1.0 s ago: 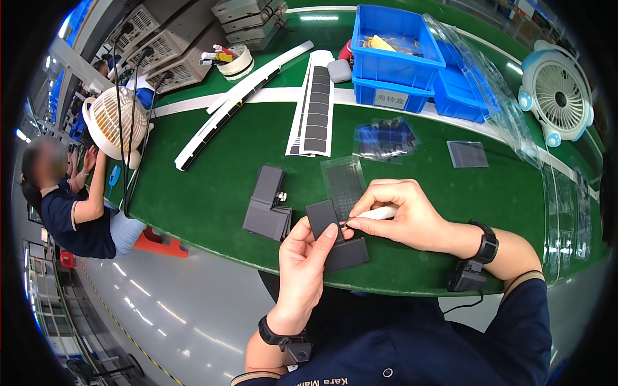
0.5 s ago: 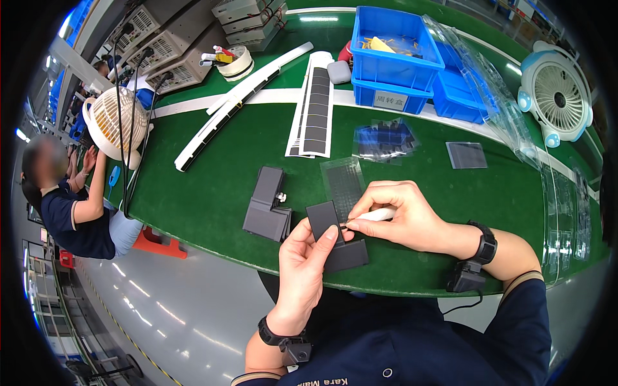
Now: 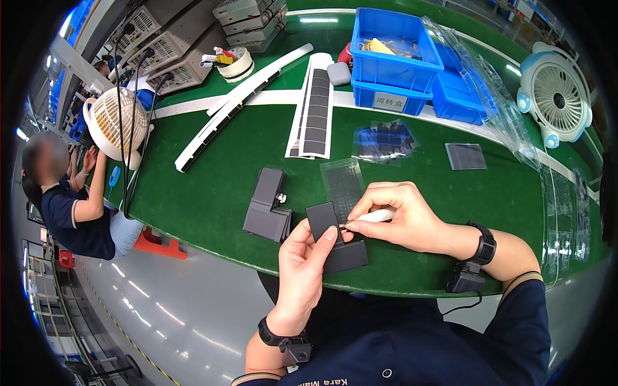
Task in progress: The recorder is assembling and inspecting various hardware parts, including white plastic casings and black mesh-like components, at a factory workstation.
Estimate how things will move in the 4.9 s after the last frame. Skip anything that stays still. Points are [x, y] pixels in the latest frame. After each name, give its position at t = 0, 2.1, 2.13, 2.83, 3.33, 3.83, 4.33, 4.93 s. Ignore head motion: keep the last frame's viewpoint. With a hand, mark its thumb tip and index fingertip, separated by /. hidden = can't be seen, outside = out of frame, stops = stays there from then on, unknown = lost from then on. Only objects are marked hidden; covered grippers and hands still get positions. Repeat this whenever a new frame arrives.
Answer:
white-handled tweezers: [374, 217] [377, 212] [377, 213] [378, 208] [378, 210] [376, 210] [371, 206] [365, 200]
black L-shaped part: hidden [334, 242] [334, 242] [337, 239] [337, 240] [337, 240] [243, 231] [212, 187]
right hand: [355, 228]/[357, 223] [354, 233]/[351, 236] [354, 233]/[352, 236] [356, 231]/[354, 233] [357, 231]/[355, 233] [354, 231]/[355, 235] [360, 193]/[351, 188] [356, 202]/[346, 197]

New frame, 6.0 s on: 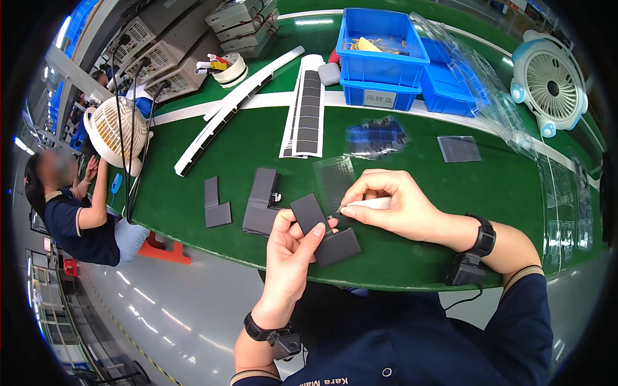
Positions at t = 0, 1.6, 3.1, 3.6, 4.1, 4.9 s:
white-handled tweezers: [371, 204] [367, 212] [359, 214] [366, 210] [367, 208] [370, 205]
left hand: [322, 227]/[314, 214] [328, 232]/[317, 214] [338, 234]/[303, 195] [330, 232]/[315, 198] [335, 234]/[317, 197] [336, 237]/[321, 200]
right hand: [350, 213]/[349, 209] [348, 224]/[347, 218] [349, 220]/[346, 212] [346, 228]/[343, 231] [347, 229]/[345, 230] [351, 227]/[345, 226]

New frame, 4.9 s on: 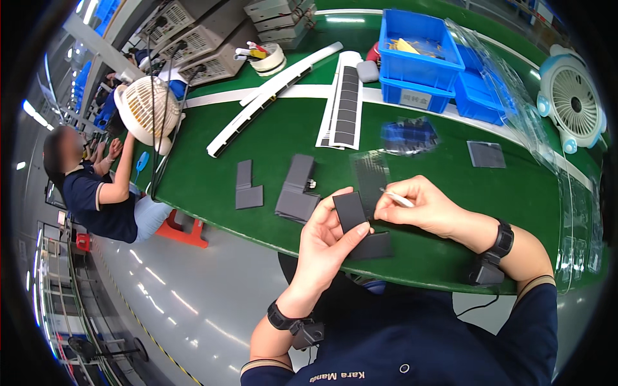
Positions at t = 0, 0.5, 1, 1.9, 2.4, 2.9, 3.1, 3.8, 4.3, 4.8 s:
white-handled tweezers: [399, 199] [404, 207] [514, 198] [583, 200] [580, 182] [586, 172] [598, 194] [581, 214] [578, 211] [587, 224]
black L-shaped part: [246, 188] [246, 188] [232, 181] [458, 175] [558, 210] [558, 196] [565, 183] [568, 196] stops
black L-shaped part: [358, 227] [351, 215] [482, 174] [571, 190] [569, 190] [574, 193] [580, 182] [573, 194] [572, 192] [581, 201]
left hand: [364, 227]/[352, 191] [258, 177]/[232, 157] [234, 177]/[221, 161] [463, 161]/[451, 115] [559, 202]/[554, 192] [556, 189]/[553, 184] [560, 184]/[551, 161] [556, 230]/[566, 212] [556, 228]/[561, 207] [527, 285]/[535, 260]
right hand: [379, 218]/[374, 217] [376, 232]/[383, 231] [497, 197]/[498, 199] [575, 201]/[577, 203] [575, 183]/[578, 177] [578, 177]/[582, 175] [589, 187]/[592, 187] [573, 211]/[577, 209] [572, 208]/[575, 204] [582, 217]/[579, 213]

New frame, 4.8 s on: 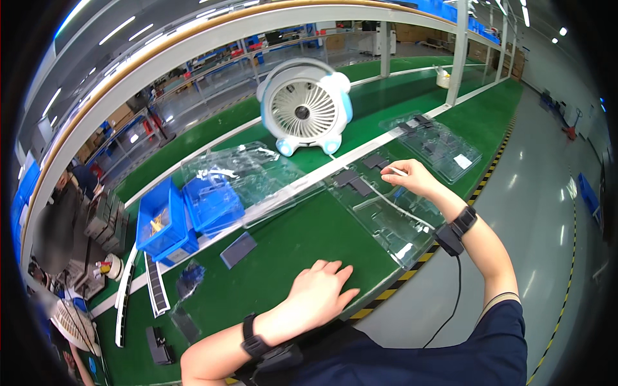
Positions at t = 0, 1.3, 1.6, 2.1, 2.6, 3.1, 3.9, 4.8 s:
white-handled tweezers: [399, 172] [189, 288] [185, 290] [187, 295] [192, 300] [192, 302] [197, 299] [203, 303]
clear sheet of black dot stickers: [186, 326] [186, 326] [187, 320] [199, 326] [194, 327] [192, 327] [197, 329] [189, 315]
left hand: [354, 292]/[347, 269] [200, 342]/[187, 332] [192, 330]/[165, 312] [193, 316]/[190, 306] [190, 317]/[191, 311] [189, 319]/[189, 312] [193, 320]/[193, 313] [163, 343]/[153, 342]
right hand: [384, 177]/[384, 175] [201, 312]/[191, 294] [186, 312]/[192, 305] [186, 298]/[187, 291] [192, 307]/[189, 299] [192, 309]/[190, 301] [191, 310]/[197, 304] [197, 316]/[203, 313]

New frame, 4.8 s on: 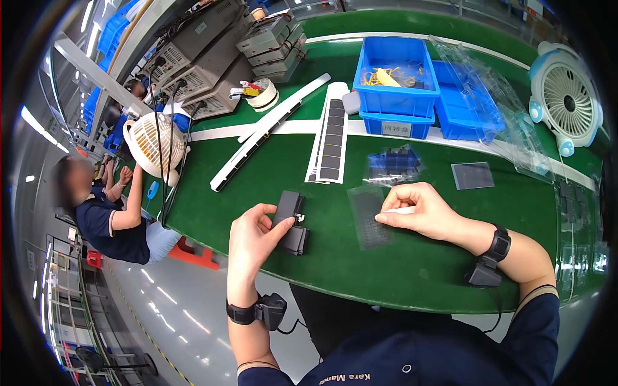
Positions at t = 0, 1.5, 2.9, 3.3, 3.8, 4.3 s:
white-handled tweezers: [400, 210] [396, 225] [392, 234] [398, 220] [392, 227] [392, 229]
black L-shaped part: [287, 222] [359, 246] [354, 250] [352, 251] [357, 251] [358, 254]
left hand: [290, 222]/[272, 212] [365, 245]/[359, 225] [367, 250]/[348, 223] [365, 247]/[349, 219] [360, 242]/[352, 217] [364, 246]/[356, 217]
right hand: [381, 220]/[387, 220] [378, 237]/[384, 233] [376, 244]/[384, 239] [377, 228]/[381, 227] [375, 245]/[376, 247] [375, 246]/[376, 249]

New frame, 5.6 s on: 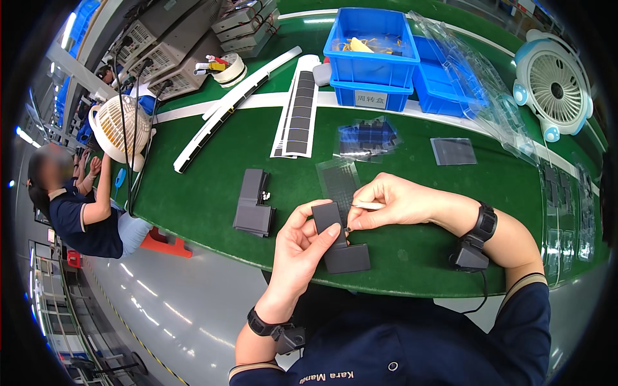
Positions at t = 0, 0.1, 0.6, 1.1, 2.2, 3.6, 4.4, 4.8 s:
white-handled tweezers: [368, 205] [371, 194] [391, 155] [380, 173] [381, 176] hidden [364, 207] [372, 198]
black L-shaped part: [335, 240] [339, 240] [404, 240] stops
black L-shaped part: [251, 204] [251, 204] [251, 204] [253, 202] [258, 212] hidden [330, 230] [331, 229]
left hand: [337, 227]/[331, 202] [339, 227]/[333, 202] [347, 223]/[337, 174] [267, 211]/[238, 194] [262, 205]/[255, 191] unknown
right hand: [353, 228]/[354, 230] [352, 213]/[366, 217] [376, 153]/[371, 154] [362, 180]/[366, 176] [364, 185]/[362, 180] unknown

